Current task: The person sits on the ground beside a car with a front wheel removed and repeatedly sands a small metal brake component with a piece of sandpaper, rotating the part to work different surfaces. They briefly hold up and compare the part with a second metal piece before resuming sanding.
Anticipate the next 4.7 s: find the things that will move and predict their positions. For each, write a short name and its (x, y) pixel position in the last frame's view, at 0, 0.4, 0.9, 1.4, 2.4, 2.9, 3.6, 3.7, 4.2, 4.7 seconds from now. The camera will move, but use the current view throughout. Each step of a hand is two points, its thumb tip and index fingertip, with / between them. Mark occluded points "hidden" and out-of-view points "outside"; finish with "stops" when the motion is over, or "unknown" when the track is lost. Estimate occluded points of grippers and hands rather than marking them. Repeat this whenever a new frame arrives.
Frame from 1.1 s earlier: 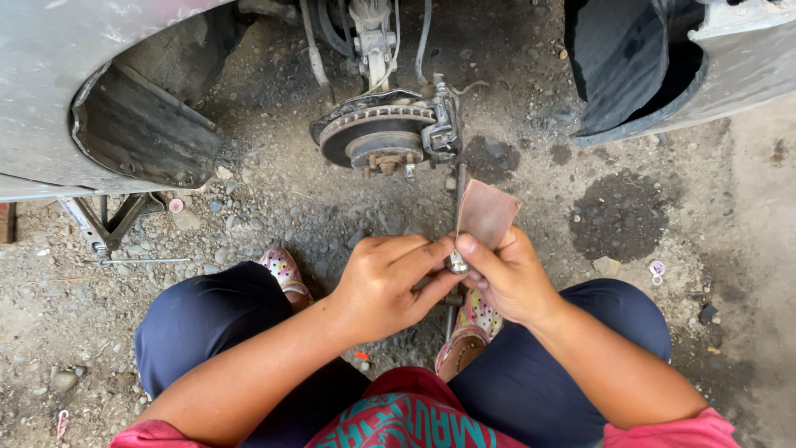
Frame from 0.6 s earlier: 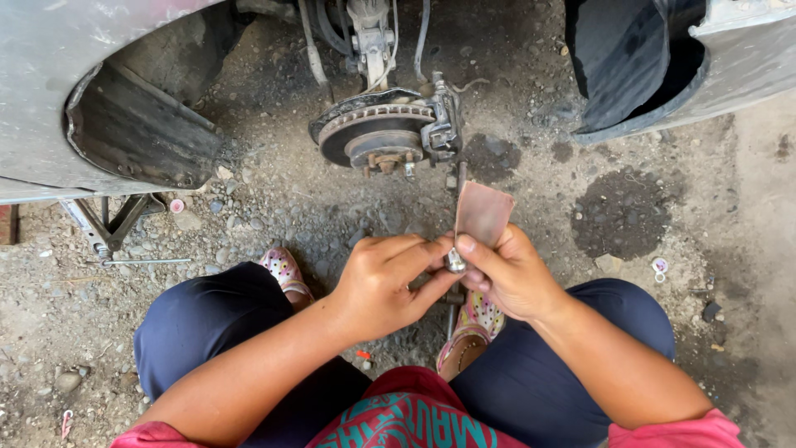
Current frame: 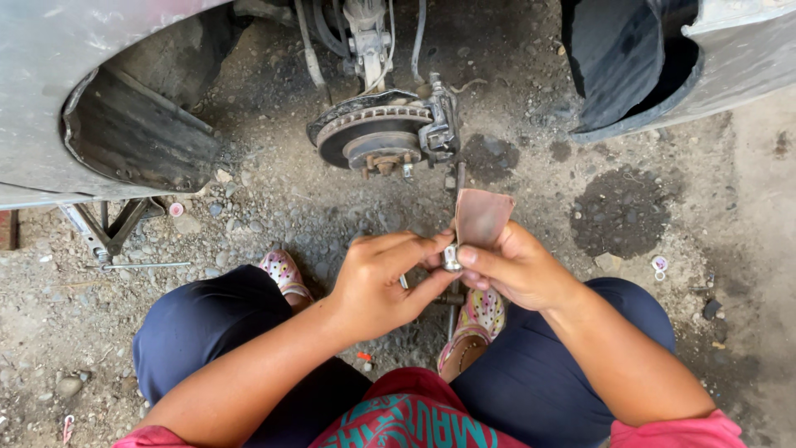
reddish-brown sandpaper piece: (483, 218) (484, 215) (498, 209) (509, 228) (480, 246) (484, 239) (487, 234) (478, 237) (519, 202) (478, 230)
left hand: (449, 273)/(448, 239) (450, 273)/(448, 237) (456, 273)/(456, 232) (450, 269)/(453, 224) (452, 269)/(449, 228) (453, 290)/(460, 249) (452, 277)/(454, 242) (450, 277)/(449, 245) (450, 262)/(457, 222) (447, 262)/(451, 221)
right hand: (468, 250)/(450, 248) (469, 245)/(451, 245) (481, 222)/(466, 233) (487, 245)/(473, 242) (468, 267)/(446, 240) (476, 265)/(451, 254) (469, 254)/(455, 251) (462, 259)/(460, 262) (508, 202)/(500, 230) (465, 244)/(468, 253)

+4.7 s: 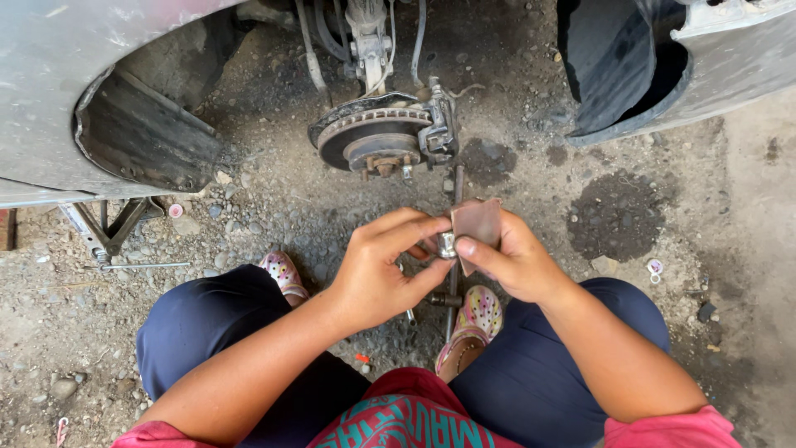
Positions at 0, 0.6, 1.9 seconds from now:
right hand: (464, 243)/(467, 252) (460, 237)/(452, 237) (473, 240)/(444, 239)

